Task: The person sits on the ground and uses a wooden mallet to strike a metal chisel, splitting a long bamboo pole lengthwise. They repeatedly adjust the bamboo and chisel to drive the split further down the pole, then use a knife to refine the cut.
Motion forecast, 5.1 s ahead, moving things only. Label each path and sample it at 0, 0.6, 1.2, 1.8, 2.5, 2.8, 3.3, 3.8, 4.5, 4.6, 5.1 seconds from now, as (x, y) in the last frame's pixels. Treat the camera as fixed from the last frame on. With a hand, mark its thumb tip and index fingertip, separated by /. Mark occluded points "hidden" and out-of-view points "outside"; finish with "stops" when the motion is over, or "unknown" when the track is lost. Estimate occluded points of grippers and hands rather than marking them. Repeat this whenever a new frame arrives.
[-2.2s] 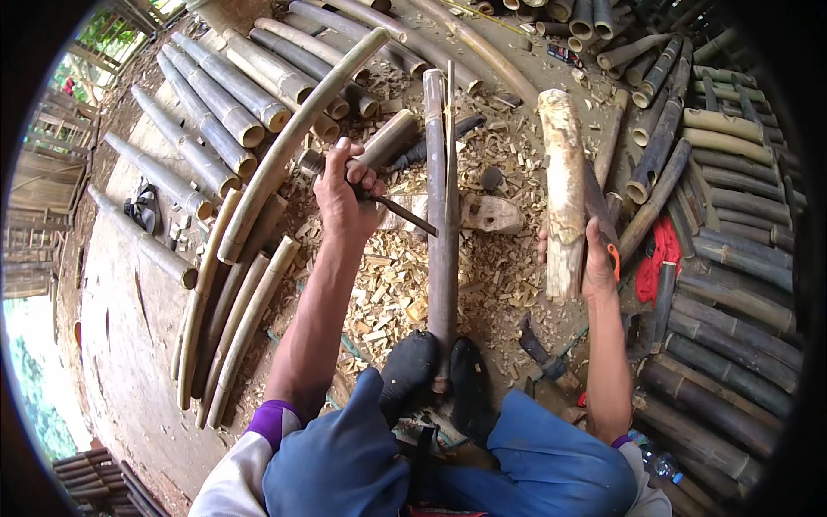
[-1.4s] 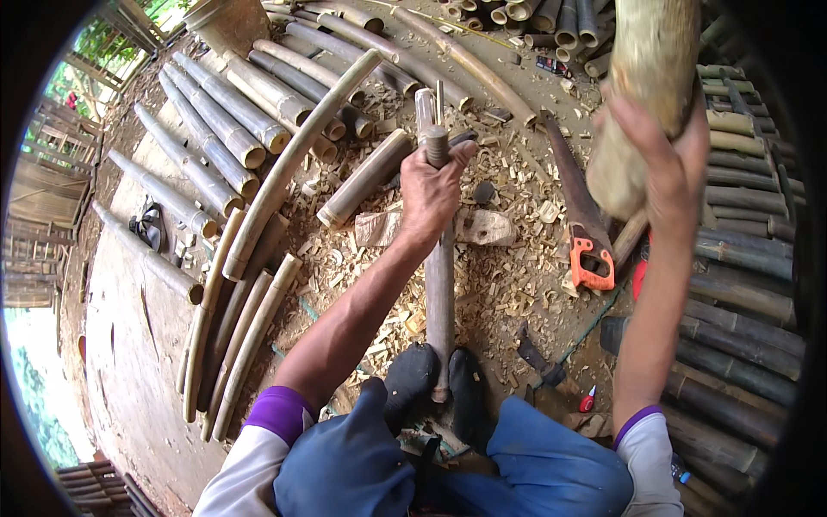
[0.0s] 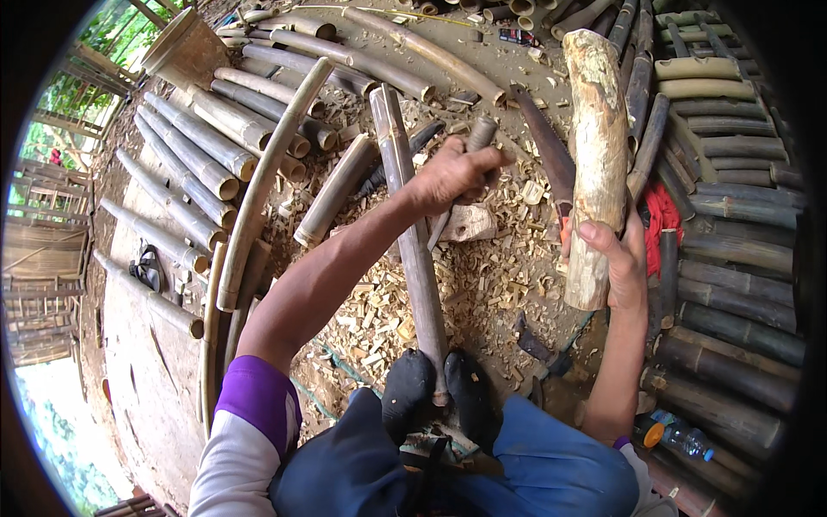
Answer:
wooden log mallet: (597, 165) (600, 157) (568, 94) (559, 116) (578, 186) (577, 193) (493, 210) (612, 184) (559, 196) (562, 192) (580, 167)
metal chisel: (463, 174) (461, 187) (453, 190) (445, 184) (467, 279) (469, 283) (456, 290) (321, 238) (344, 247) (343, 246) (339, 227)
left hand: (511, 158)/(492, 170) (514, 180)/(486, 200) (497, 184)/(489, 195) (475, 164)/(465, 175) (515, 272)/(498, 289) (514, 278)/(494, 294) (492, 292)/(482, 300) (292, 199)/(317, 193) (321, 206)/(339, 218) (327, 203)/(343, 217) (329, 183)/(345, 198)
right hand: (589, 221)/(589, 181) (592, 213)/(593, 166) (568, 143)/(572, 97) (556, 163)/(561, 124) (572, 233)/(571, 202) (570, 244)/(570, 207) (541, 280)/(553, 194) (599, 259)/(612, 196) (550, 275)/(566, 201) (553, 272)/(572, 199) (571, 262)/(585, 181)

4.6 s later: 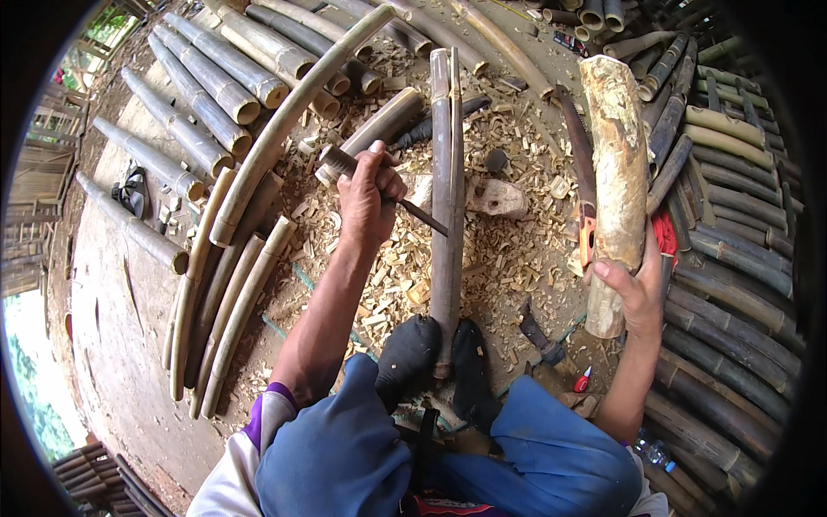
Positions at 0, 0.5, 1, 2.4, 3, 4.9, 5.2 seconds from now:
wooden log mallet: (619, 194) (644, 178) (700, 88) (573, 151) (447, 165) (654, 158) (457, 201)
metal chisel: (381, 191) (385, 170) (447, 139) (378, 232) (445, 231) (429, 273) (444, 271)
left hand: (376, 142)/(387, 161) (388, 121)/(397, 142) (485, 120)/(475, 138) (361, 187)/(380, 204) (473, 192)/(473, 210) (460, 244)/(459, 268) (475, 247)/(473, 272)
right hand: (603, 260)/(620, 202) (627, 255)/(639, 190) (660, 113)/(671, 72) (572, 240)/(593, 162) (522, 245)/(507, 155) (609, 249)/(638, 126) (536, 276)/(514, 188)

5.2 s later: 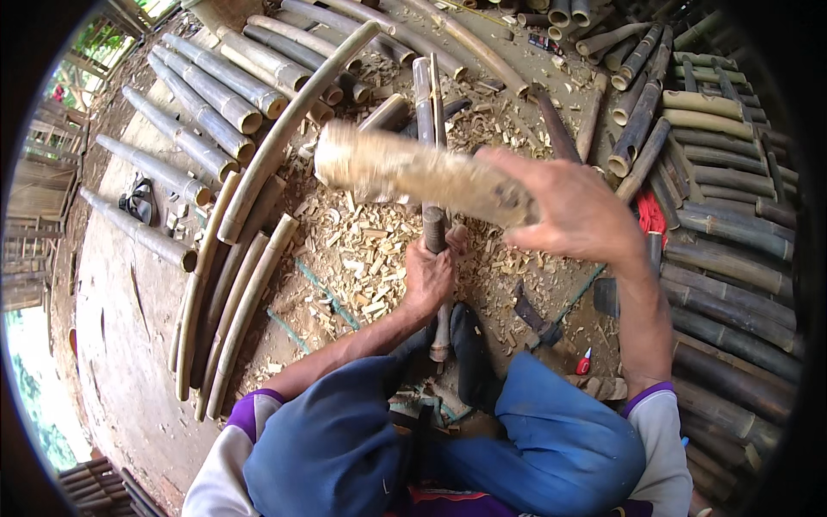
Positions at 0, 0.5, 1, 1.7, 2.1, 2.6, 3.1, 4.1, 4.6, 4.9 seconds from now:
wooden log mallet: (439, 178) (440, 186) (496, 168) (489, 206) (517, 182) (460, 266) (478, 254) (619, 213) (596, 255) (604, 252)
metal chisel: (435, 248) (419, 253) (395, 269) (388, 296) (425, 296) (434, 301) (431, 300) (490, 267) (502, 307) (499, 312)
left hand: (462, 224)/(462, 249) (442, 230)/(442, 250) (406, 249)/(412, 267) (388, 262)/(401, 283) (449, 272)/(450, 300) (460, 272)/(457, 300) (455, 277)/(451, 303) (516, 257)/(511, 266) (527, 314)/(510, 324) (522, 323)/(503, 332)
right hand: (515, 238)/(488, 164) (508, 259)/(493, 171) (532, 257)/(553, 175) (534, 284)/(551, 201) (525, 260)/(531, 174) (530, 267)/(502, 211) (539, 273)/(507, 217) (597, 248)/(591, 195) (565, 289)/(566, 226) (581, 284)/(591, 221)

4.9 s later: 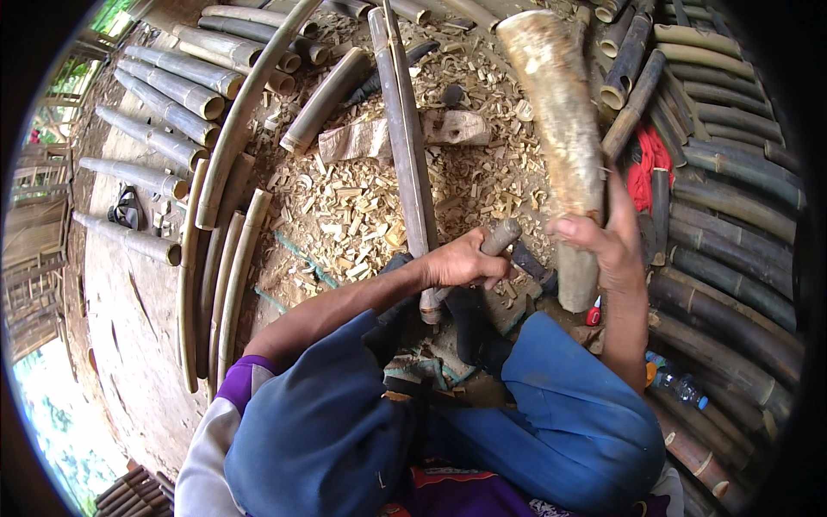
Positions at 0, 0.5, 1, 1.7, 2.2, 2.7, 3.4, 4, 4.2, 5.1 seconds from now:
wooden log mallet: (566, 155) (542, 145) (502, 172) (501, 117) (501, 117) (501, 117) (501, 117) (501, 117) (501, 117) (499, 134)
metal chisel: (478, 261) (461, 253) (464, 239) (310, 210) (309, 242) (309, 242) (309, 242) (306, 237) (311, 234) (336, 196)
long split bamboo pole: (407, 164) (407, 164) (407, 164) (407, 164) (402, 165) (404, 157) (396, 125) stops
thin bamboo strip: hidden hidden hidden (400, 143) (409, 114) (510, 48) (256, 16) hidden hidden hidden
left hand: (512, 272)/(493, 283) (489, 269)/(485, 275) (504, 234)/(492, 249) (323, 207)/(318, 212) (438, 268)/(434, 255) (459, 287)/(457, 272) (277, 35)/(291, 54) (329, 224)/(310, 212) (326, 221)/(311, 211) (334, 183)/(349, 169)
right hand: (570, 220)/(577, 148) (589, 246)/(600, 153) (545, 243)/(555, 173) (417, 163)/(411, 164) (411, 169)/(419, 180) (472, 172)/(464, 171) (467, 241)/(464, 231) (467, 248)/(468, 236) (442, 240)/(461, 236) (516, 167)/(548, 146)

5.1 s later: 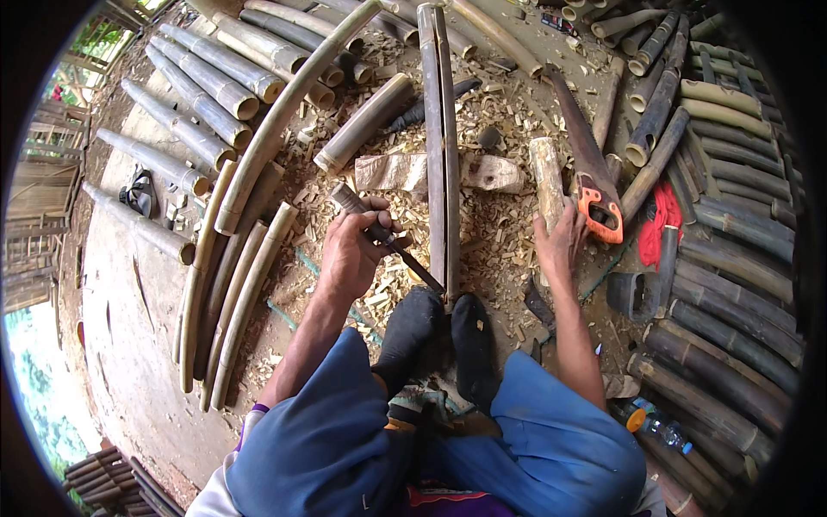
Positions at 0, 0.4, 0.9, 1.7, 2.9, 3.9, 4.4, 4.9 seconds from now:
wooden log mallet: (549, 204) (553, 218) (631, 236) (647, 272) (565, 245) (487, 273) outside (651, 259)
metal chisel: (385, 238) (476, 245) (491, 278) (482, 300) (461, 324) (409, 280) (447, 305) (451, 358)
long split bamboo pole: (442, 155) (442, 155) (442, 155) (442, 155) (442, 155) (442, 155) (442, 155) (447, 237)
left hand: (369, 214)/(385, 202) (508, 249)/(503, 249) (523, 281)/(511, 283) (520, 310)/(512, 301) (497, 332)/(491, 330) (455, 258)/(454, 266) (481, 300)/(470, 309) (472, 384)/(471, 386)
right hand: (537, 216)/(569, 198) (546, 228)/(559, 205) (600, 283)/(631, 211) (581, 342)/(620, 248) (577, 309)/(613, 227) (536, 326)/(569, 218) (514, 346)/(518, 247) (540, 308)/(571, 230)

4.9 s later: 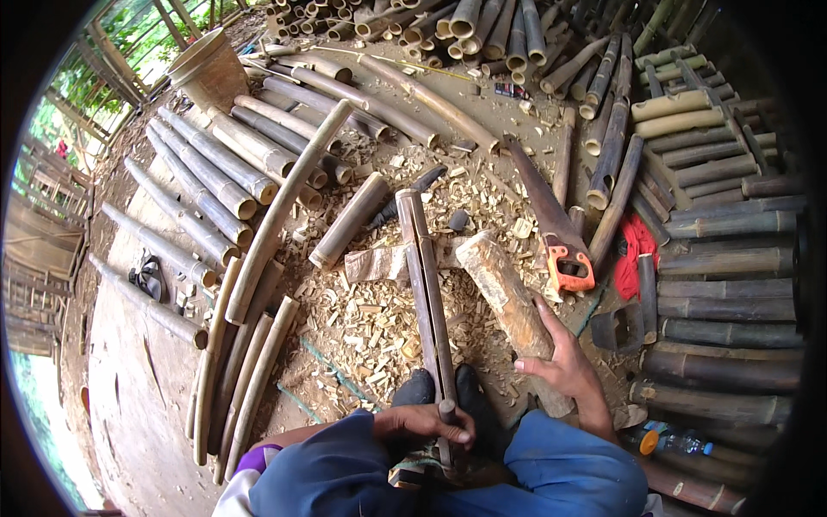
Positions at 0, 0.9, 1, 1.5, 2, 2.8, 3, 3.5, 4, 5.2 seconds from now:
wooden log mallet: (514, 318) (519, 281) (512, 270) (458, 206) (317, 127) (422, 171) (511, 159) (548, 183) (500, 203) (502, 255)
metal chisel: (446, 420) (348, 216) (345, 217) (355, 213) (376, 206) (415, 296) (406, 224) (442, 191) (441, 232) (324, 362)
curved knife with wrapped handle: (534, 371) (534, 371) (534, 371) (534, 371) (534, 371) (534, 371) (534, 371) (534, 371) (534, 371) (480, 314)
left hand: (469, 441)/(470, 444) (353, 182)/(365, 192) (350, 182)/(364, 192) (379, 185)/(387, 197) (401, 183)/(407, 193) (452, 286)/(451, 292) (431, 220)/(427, 209) (481, 190)/(466, 197) (466, 238)/(463, 239) (444, 345)/(420, 339)
right hand: (518, 364)/(538, 291) (524, 327)/(536, 267) (519, 319)/(533, 253) (498, 280)/(509, 169) (388, 172)/(332, 67) (460, 229)/(452, 131) (517, 219)/(543, 135) (547, 231)/(571, 162) (504, 239)/(522, 170) (479, 310)/(469, 304)

